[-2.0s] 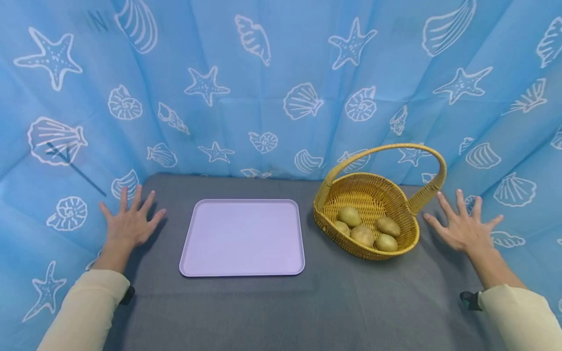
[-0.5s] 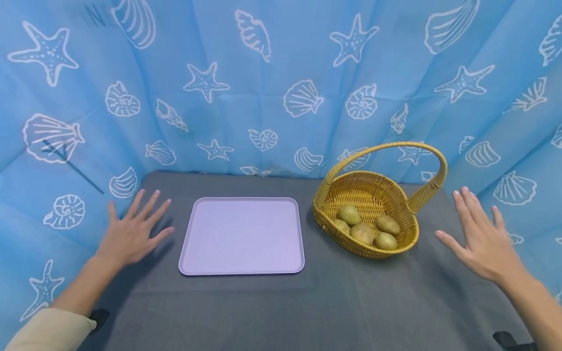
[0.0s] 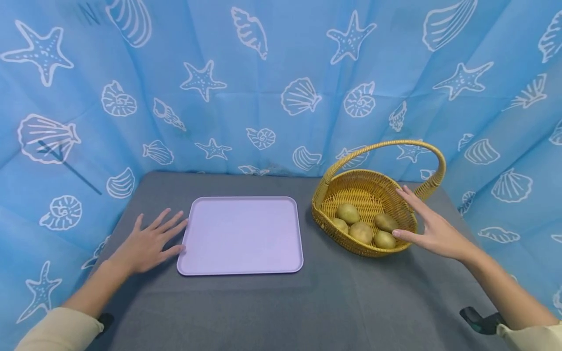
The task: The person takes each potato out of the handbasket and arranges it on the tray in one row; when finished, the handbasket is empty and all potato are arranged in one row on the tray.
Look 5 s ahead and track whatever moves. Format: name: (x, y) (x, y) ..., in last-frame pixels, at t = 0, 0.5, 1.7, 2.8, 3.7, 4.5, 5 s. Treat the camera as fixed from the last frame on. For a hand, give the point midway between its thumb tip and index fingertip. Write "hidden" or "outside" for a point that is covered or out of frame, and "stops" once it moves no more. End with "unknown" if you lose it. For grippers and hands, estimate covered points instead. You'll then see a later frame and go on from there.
oblong brown potato: (386, 222) (386, 222) (382, 221) (374, 211) (308, 222) (222, 263) (202, 260)
right hand: (401, 211) (386, 207) (384, 217) (380, 205) (313, 219) (224, 258) (203, 257)

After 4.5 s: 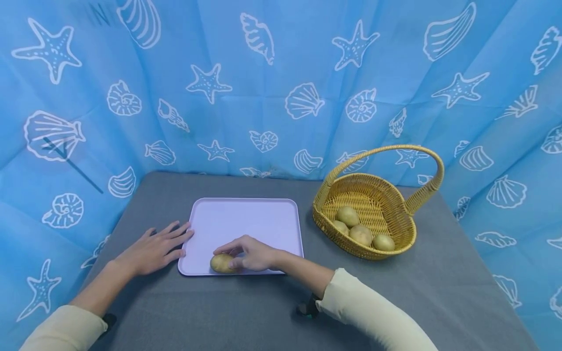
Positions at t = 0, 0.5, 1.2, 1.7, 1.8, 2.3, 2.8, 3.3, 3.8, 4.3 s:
oblong brown potato: (224, 263) (204, 260) (198, 262) stops
right hand: (227, 258) (206, 257) (220, 254) (319, 233) (338, 226) (387, 229) (389, 233) (387, 239) stops

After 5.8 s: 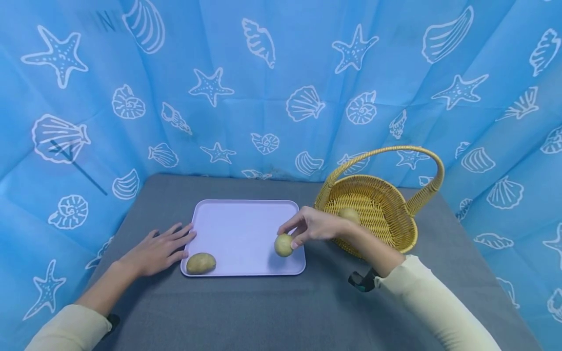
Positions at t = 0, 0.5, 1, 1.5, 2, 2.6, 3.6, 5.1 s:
small round potato: (284, 245) (245, 253) (225, 263) stops
right hand: (290, 241) (251, 250) (231, 258) (232, 257) (256, 254) (342, 232) (371, 225) (365, 231)

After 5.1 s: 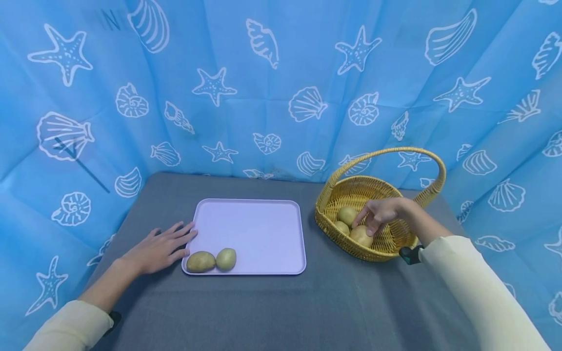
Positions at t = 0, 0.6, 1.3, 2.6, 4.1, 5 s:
large tan potato: (362, 237) (365, 228) (323, 231) (248, 258) stops
right hand: (366, 232) (370, 219) (331, 223) (254, 251) (343, 222) (358, 211)

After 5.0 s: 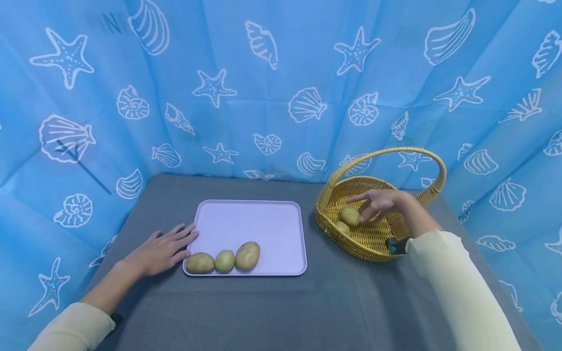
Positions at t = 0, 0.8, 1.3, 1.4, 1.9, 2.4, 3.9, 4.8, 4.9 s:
oval yellow-green potato: (350, 215) (349, 215) (358, 214) (360, 215) (348, 220) (307, 238) (269, 261) stops
right hand: (359, 211) (357, 211) (364, 211) (365, 211) (353, 216) (314, 236) (286, 246) (347, 218) (349, 217)

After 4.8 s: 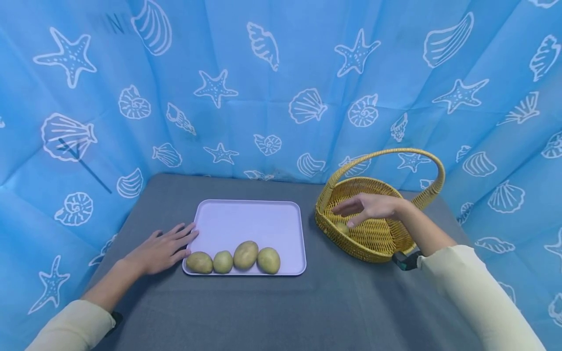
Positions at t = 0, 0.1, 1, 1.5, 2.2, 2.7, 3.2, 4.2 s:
small yellow potato: (342, 229) (342, 229) (341, 228) (343, 230) (350, 227) (331, 233) (302, 250) hidden
right hand: (346, 218) (348, 218) (345, 227) (346, 229) (354, 223) (335, 231) (306, 246) unknown

